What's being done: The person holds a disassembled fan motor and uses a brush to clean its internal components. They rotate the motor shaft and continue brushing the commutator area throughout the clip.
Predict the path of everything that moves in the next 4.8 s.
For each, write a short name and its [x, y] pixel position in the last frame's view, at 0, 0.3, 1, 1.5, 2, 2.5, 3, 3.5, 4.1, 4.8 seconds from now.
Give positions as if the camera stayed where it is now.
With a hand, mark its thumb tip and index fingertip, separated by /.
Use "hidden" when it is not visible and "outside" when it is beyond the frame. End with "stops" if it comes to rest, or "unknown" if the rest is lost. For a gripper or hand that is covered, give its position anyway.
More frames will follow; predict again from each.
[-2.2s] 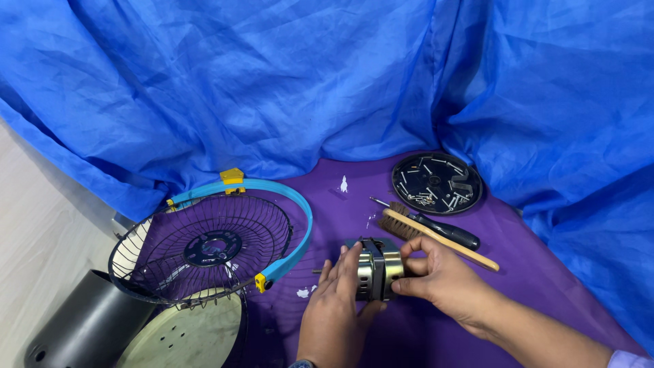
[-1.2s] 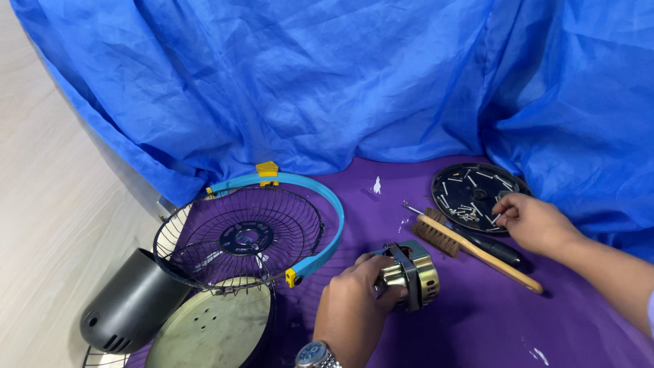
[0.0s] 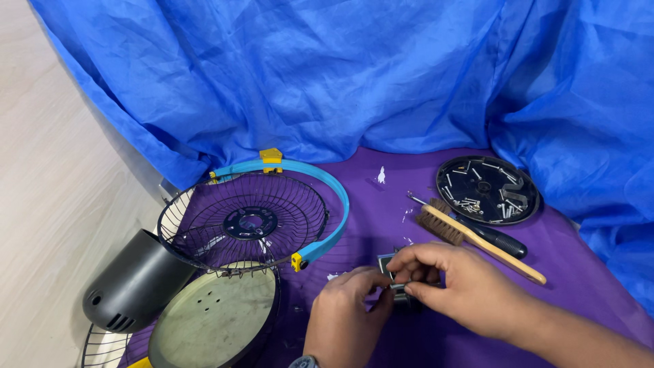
metal fan motor: [401, 276] [402, 275] [411, 279] [411, 280] [412, 277] [411, 276] [413, 279] [416, 276] [411, 274] [415, 278]
left hand: [392, 293]/[389, 282] [394, 303]/[389, 288] [386, 304]/[382, 293] [395, 311]/[387, 300] [401, 306]/[389, 299] [413, 305]/[404, 298] [414, 304]/[405, 292] [410, 306]/[405, 291] [401, 307]/[394, 295] [385, 305]/[380, 292]
right hand: [405, 288]/[387, 269] [410, 287]/[393, 263] [442, 289]/[433, 266] [441, 290]/[433, 266] [440, 290]/[433, 268] [438, 288]/[431, 267] [485, 245]/[477, 238] [447, 275]/[448, 273] [422, 297]/[451, 303] [446, 282]/[448, 274]

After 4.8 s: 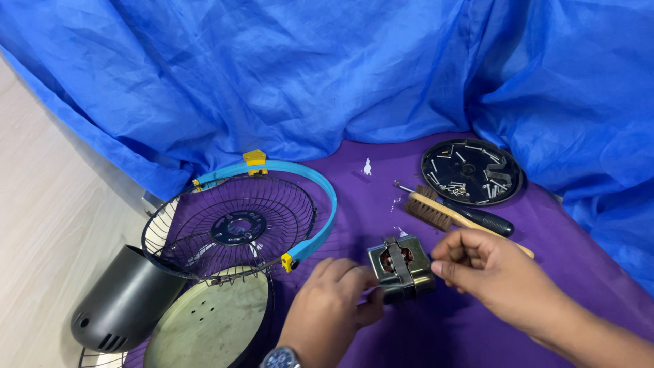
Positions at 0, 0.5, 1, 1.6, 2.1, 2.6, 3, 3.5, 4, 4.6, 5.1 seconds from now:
metal fan motor: [401, 268] [402, 267] [403, 267] [405, 265] [402, 266] [401, 265] [398, 266] [390, 259] [388, 261] [378, 251] [382, 256]
long silver bolt: hidden [440, 277] [420, 281] [418, 283] [421, 279] hidden hidden hidden hidden hidden hidden
left hand: [373, 298]/[367, 286] [392, 272]/[389, 257] [395, 299]/[386, 260] [400, 300]/[394, 265] [394, 298]/[388, 266] [386, 290]/[384, 268] [373, 283]/[378, 257] [396, 295]/[383, 272] [371, 281]/[366, 267] [364, 265]/[358, 266] [368, 271]/[360, 266]
right hand: [432, 268]/[434, 260] [437, 263]/[428, 255] [430, 272]/[433, 278] [428, 281]/[435, 286] [437, 281]/[434, 280] [485, 192]/[484, 187] [472, 192]/[473, 188] [396, 269]/[401, 281] [410, 284]/[406, 275] [399, 290]/[392, 265] [404, 297]/[396, 271]

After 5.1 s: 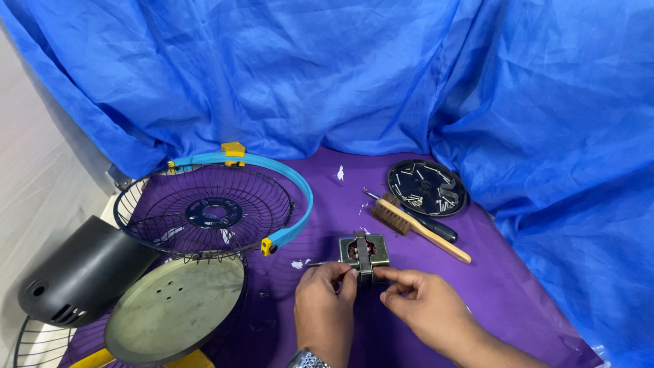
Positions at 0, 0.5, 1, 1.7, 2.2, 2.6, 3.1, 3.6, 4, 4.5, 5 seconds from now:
metal fan motor: [364, 259] [371, 257] [377, 256] [380, 257] stops
left hand: [352, 271]/[343, 267] [360, 268]/[351, 276] [363, 268]/[363, 281] [364, 266]/[369, 278] [367, 268]/[365, 286] [370, 270]/[369, 283] [373, 275]/[372, 287] [373, 276]/[372, 291] [375, 276]/[375, 292] [370, 272]/[372, 291] [378, 278]/[374, 293]
right hand: [382, 298]/[375, 274] [384, 295]/[383, 273] [392, 293]/[390, 276] [398, 299]/[395, 273] [397, 297]/[393, 273] [406, 299]/[398, 273] [404, 296]/[398, 274] [407, 297]/[399, 274] [408, 298]/[401, 276] [410, 300]/[400, 276] [412, 302]/[400, 275]

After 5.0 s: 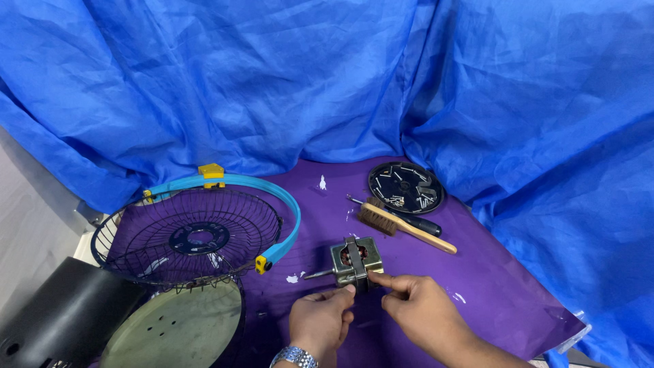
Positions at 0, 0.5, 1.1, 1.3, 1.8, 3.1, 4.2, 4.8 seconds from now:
left hand: [353, 283]/[350, 300] [351, 281]/[349, 299] [350, 281]/[349, 302] [352, 281]/[348, 302] [347, 281]/[345, 304] [343, 274]/[346, 297] [351, 278]/[347, 302] [352, 278]/[348, 300]

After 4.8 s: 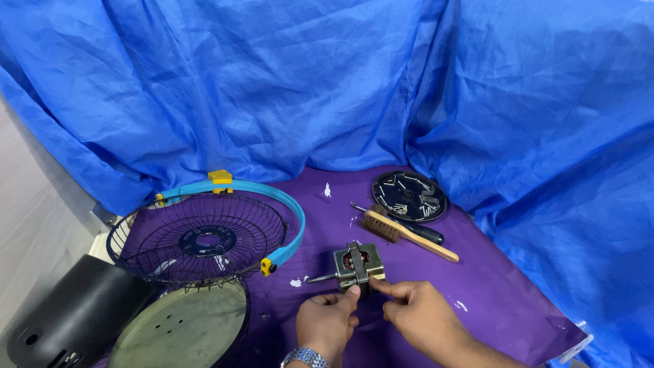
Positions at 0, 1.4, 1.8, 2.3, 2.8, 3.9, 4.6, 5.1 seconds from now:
left hand: [357, 285]/[352, 307] [353, 289]/[345, 310] [351, 280]/[349, 301] [354, 290]/[340, 310] [353, 290]/[346, 311] [350, 282]/[341, 308] [353, 277]/[345, 300] [356, 279]/[345, 285]
right hand: [390, 313]/[375, 285] [389, 312]/[374, 287] [388, 313]/[374, 288] [388, 312]/[372, 287] [389, 311]/[374, 286] [387, 312]/[373, 285] [389, 311]/[372, 283] [386, 291]/[381, 281]

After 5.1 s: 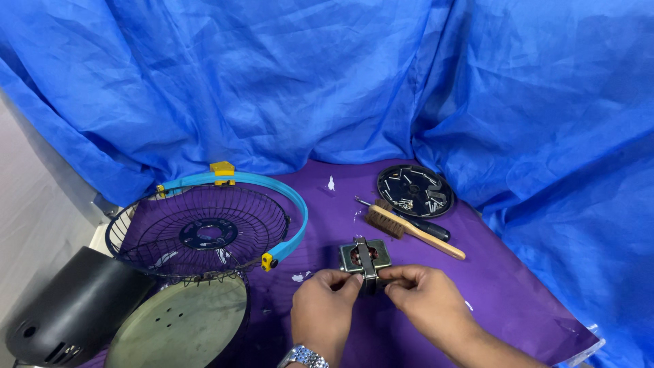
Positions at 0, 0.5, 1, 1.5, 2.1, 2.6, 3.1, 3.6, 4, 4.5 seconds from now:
left hand: [358, 276]/[346, 282] [357, 276]/[344, 299] [362, 275]/[358, 286] [362, 278]/[358, 283] [364, 279]/[358, 282] [364, 280]/[357, 285] [363, 278]/[363, 289] [361, 279]/[344, 300] [357, 286]/[345, 308] [356, 276]/[359, 284]
right hand: [388, 289]/[383, 278] [381, 274]/[392, 279] [375, 275]/[369, 243] [376, 279]/[364, 260] [379, 281]/[366, 260] [376, 277]/[368, 261] stops

